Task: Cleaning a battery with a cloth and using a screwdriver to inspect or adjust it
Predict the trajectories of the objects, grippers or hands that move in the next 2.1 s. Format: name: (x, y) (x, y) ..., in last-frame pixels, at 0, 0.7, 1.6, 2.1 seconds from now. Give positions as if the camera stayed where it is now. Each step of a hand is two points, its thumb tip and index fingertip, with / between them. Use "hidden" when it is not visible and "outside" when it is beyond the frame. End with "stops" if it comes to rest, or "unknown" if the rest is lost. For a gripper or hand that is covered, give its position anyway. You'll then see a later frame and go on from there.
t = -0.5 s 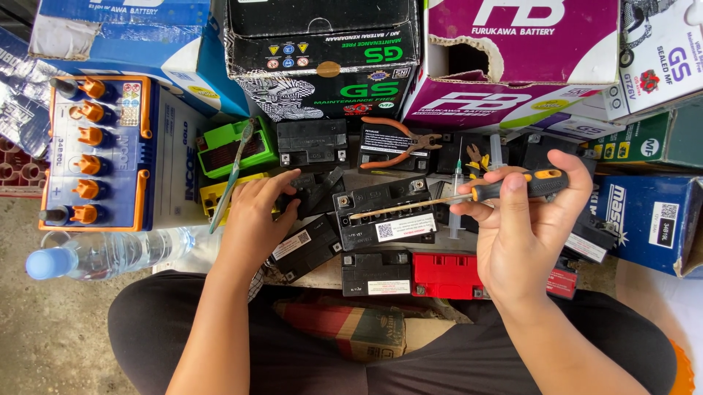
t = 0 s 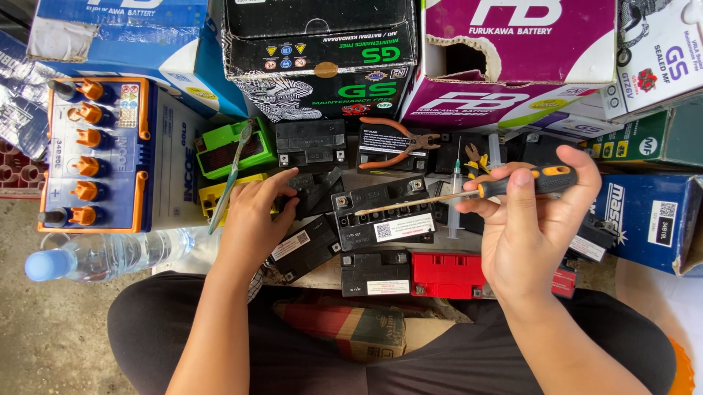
screwdriver with black and orange handle: (472, 194) (495, 197) (494, 236) (498, 216)
left hand: (290, 204)/(295, 172) (356, 256)/(332, 195) (368, 254)/(359, 213) (365, 255)/(358, 214)
right hand: (520, 177)/(562, 152) (541, 181)/(612, 153) (540, 254)/(685, 232) (545, 229)/(694, 181)

